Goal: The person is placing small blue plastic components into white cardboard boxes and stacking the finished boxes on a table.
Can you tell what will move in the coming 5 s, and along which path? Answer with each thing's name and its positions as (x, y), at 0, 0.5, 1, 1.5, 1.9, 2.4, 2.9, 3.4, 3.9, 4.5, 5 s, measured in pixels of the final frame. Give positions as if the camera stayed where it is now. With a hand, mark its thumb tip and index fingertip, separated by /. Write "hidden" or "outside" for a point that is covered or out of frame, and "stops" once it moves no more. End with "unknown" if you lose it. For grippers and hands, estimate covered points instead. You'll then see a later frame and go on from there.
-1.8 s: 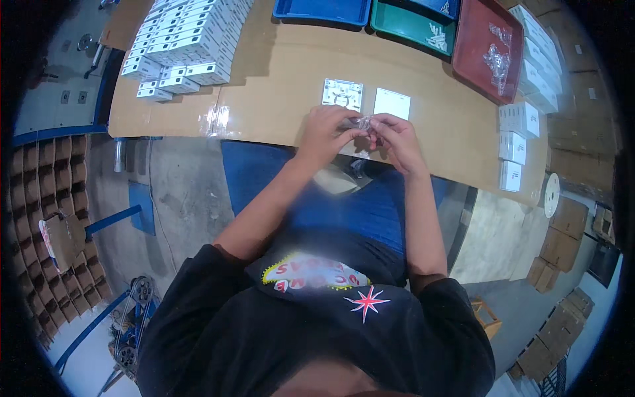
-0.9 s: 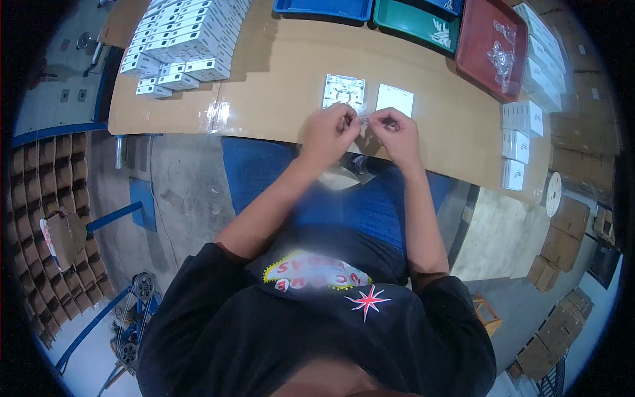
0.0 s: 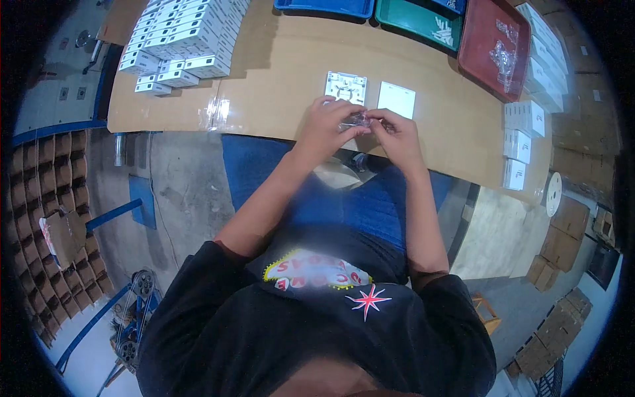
small clear plastic bag: (356, 120) (353, 121) (339, 112) (339, 107) (335, 110) (349, 109) (349, 110) (347, 110) stops
white plastic wall plug: hidden hidden hidden hidden (440, 37) (375, 105) (355, 109) hidden hidden hidden hidden
left hand: (364, 133)/(360, 111) (365, 131)/(361, 113) (351, 121)/(345, 106) (354, 116)/(343, 105) (350, 115)/(341, 102) (360, 118)/(351, 98) (362, 121)/(354, 101) (358, 121)/(355, 99) (356, 119)/(348, 101) stops
right hand: (372, 121)/(365, 115) (376, 123)/(366, 119) (429, 57)/(428, 50) (445, 33)/(441, 33) (440, 37)/(438, 33) (384, 103)/(384, 101) (366, 111)/(367, 108) (360, 113)/(361, 110) (425, 55)/(425, 54) (436, 21)/(434, 19) (420, 35)/(420, 32)

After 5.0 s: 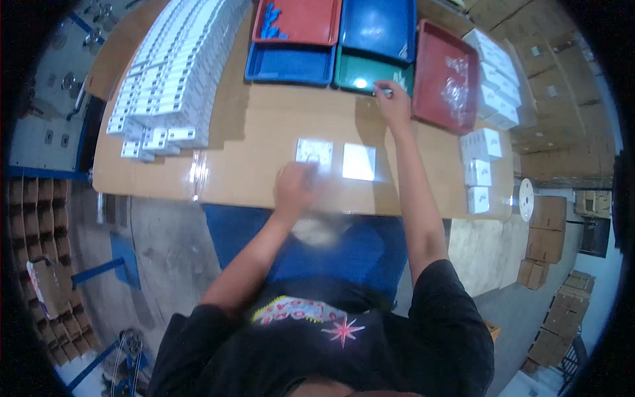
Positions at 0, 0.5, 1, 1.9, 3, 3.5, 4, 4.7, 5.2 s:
white plastic wall plug: (383, 91) (335, 161) (322, 167) hidden hidden hidden hidden hidden hidden
small metal screw: hidden hidden hidden hidden hidden hidden (371, 100) (321, 163) hidden
right hand: (378, 90)/(378, 86) (342, 160)/(342, 156) (326, 166)/(326, 165) (332, 158)/(334, 157) (402, 51)/(403, 52) (399, 51)/(399, 50) (370, 100)/(372, 97) (325, 165)/(326, 161) (329, 162)/(322, 166)

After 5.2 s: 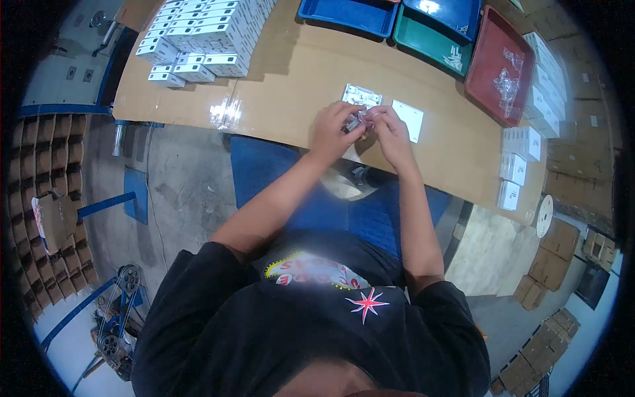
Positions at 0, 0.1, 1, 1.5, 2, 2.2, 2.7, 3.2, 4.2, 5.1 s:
small metal screw: hidden hidden hidden hidden hidden hidden (458, 20) (382, 109) hidden hidden
right hand: (373, 115)/(364, 118) (378, 112)/(370, 114) (462, 28)/(460, 26) (460, 29)/(459, 28) (459, 28)/(458, 27) (457, 28)/(456, 27) (452, 21)/(452, 18) (386, 107)/(386, 106) (380, 107)/(378, 105) (369, 29)/(366, 25)

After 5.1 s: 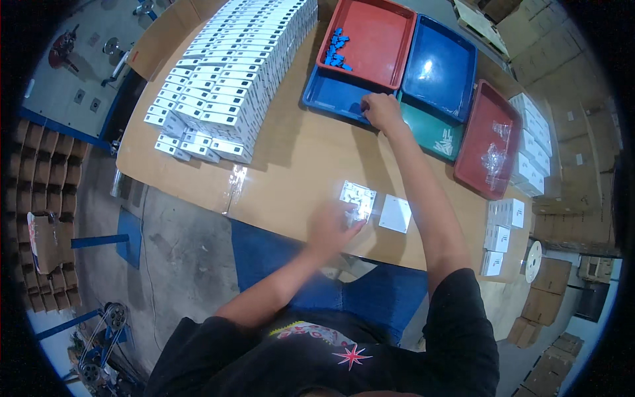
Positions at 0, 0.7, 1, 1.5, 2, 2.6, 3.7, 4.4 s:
small clear plastic bag: (353, 215) (354, 214) (353, 213) (354, 211) (354, 213) (355, 205) (356, 199) (351, 200)
tiny hardware piece: hidden hidden (373, 104) (374, 203) (362, 209) hidden hidden hidden
left hand: (359, 220)/(353, 208) (361, 220)/(354, 207) (360, 219)/(352, 206) (361, 218)/(354, 203) (358, 218)/(356, 204) (354, 207)/(349, 191) (349, 199)/(347, 194) (343, 198)/(343, 192)
right hand: (367, 113)/(365, 108) (368, 112)/(366, 109) (373, 108)/(373, 103) (374, 205)/(378, 200) (364, 211)/(366, 205) (377, 205)/(375, 200) (366, 202)/(368, 195) (362, 204)/(360, 199)

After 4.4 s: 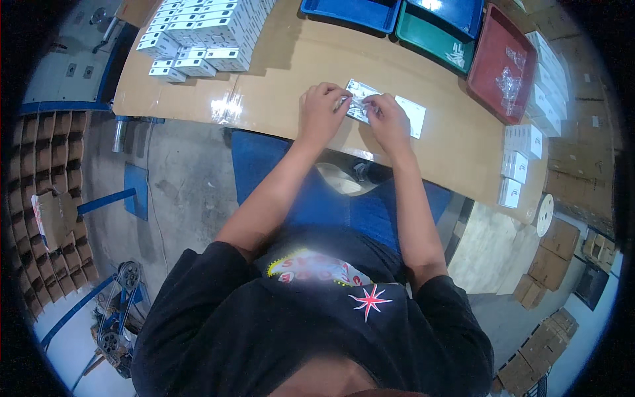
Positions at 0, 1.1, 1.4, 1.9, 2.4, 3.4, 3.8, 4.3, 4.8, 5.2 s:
small clear plastic bag: (357, 103) (365, 107) (363, 109) (364, 110) (363, 113) (371, 112) stops
left hand: (348, 102)/(348, 96) (356, 110)/(357, 103) (355, 109)/(355, 103) (361, 115)/(357, 106) (363, 119)/(358, 106) (358, 135)/(349, 89) (356, 134)/(348, 96) (360, 135)/(350, 101) stops
right hand: (369, 108)/(366, 103) (372, 110)/(374, 106) (369, 113)/(368, 107) (374, 111)/(373, 108) (374, 112)/(377, 110) (378, 113)/(380, 106) (391, 76)/(393, 70) outside outside outside

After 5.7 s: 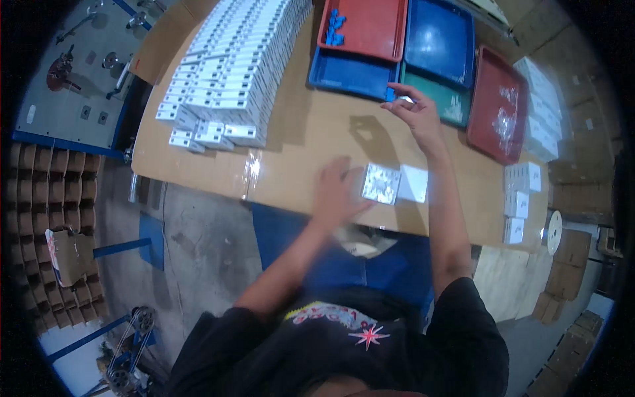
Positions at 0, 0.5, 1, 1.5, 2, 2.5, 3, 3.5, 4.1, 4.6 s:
white square cover plate: (413, 184) (413, 184) (413, 184) (413, 184) (413, 184) (413, 184) (413, 184) (413, 184) (403, 177) (397, 172)
small blue plastic component: (390, 94) (386, 161) (376, 163) (371, 164) (369, 164) (369, 165) (368, 166) (368, 166) (359, 165) (359, 162)
right hand: (390, 106)/(390, 87) (381, 173)/(385, 153) (376, 173)/(379, 157) (371, 174)/(374, 157) (369, 173)/(373, 156) (370, 173)/(371, 158) (372, 170)/(371, 161) (374, 171)/(370, 161) (408, 176)/(418, 177) (390, 166)/(395, 166)

